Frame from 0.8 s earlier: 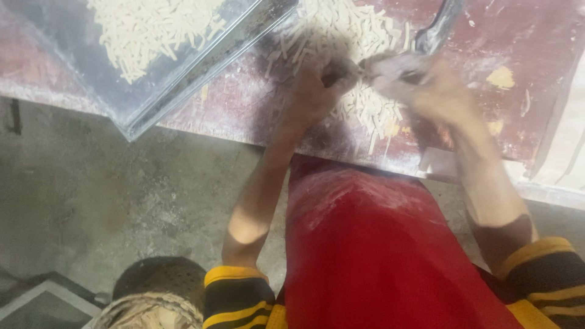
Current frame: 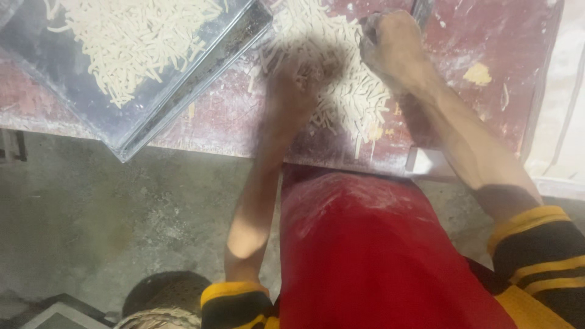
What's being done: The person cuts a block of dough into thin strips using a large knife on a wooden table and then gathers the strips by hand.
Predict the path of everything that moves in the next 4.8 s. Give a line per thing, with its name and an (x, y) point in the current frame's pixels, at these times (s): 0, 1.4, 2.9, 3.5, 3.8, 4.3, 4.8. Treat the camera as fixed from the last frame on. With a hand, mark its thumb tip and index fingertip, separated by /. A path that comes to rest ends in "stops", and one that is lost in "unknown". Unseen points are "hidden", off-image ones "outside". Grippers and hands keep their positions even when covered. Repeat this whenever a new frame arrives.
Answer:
pile of cut dough strips: (334, 69) (327, 67) (318, 62) (322, 62) (324, 65) (323, 54) (332, 77)
left hand: (326, 72)/(312, 60) (309, 61)/(310, 68) (310, 56)/(314, 59) (315, 80)/(316, 75) (288, 73)/(279, 62) (312, 29)/(310, 11) (306, 58)/(313, 65)
right hand: (368, 39)/(366, 39) (355, 58)/(355, 48) (337, 65)/(333, 60) (356, 64)/(349, 55) (339, 18)/(338, 18) (328, 5)/(337, 2) (354, 39)/(356, 29)

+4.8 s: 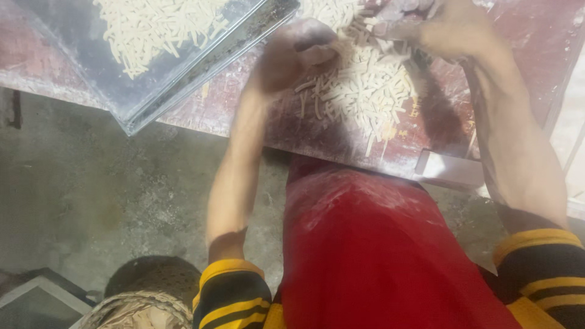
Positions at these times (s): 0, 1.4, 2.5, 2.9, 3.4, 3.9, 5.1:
pile of cut dough strips: (355, 69) (329, 62) (352, 71) (353, 64) (355, 68) (346, 66) (369, 66)
large metal-handled knife: (438, 6) (438, 6) (438, 6) (451, 7) (462, 7) (496, 14) (490, 59)
left hand: (332, 46)/(337, 55) (325, 43)/(325, 33) (299, 60)/(292, 43) (306, 60)/(304, 52) (349, 23)/(357, 29) (305, 53)/(299, 48) (333, 29)/(350, 26)
right hand: (382, 33)/(385, 24) (335, 39)/(328, 36) (339, 7)/outside (411, 38)/outside (442, 46)/(467, 29) (472, 35)/(488, 10) (436, 6)/(430, 5)

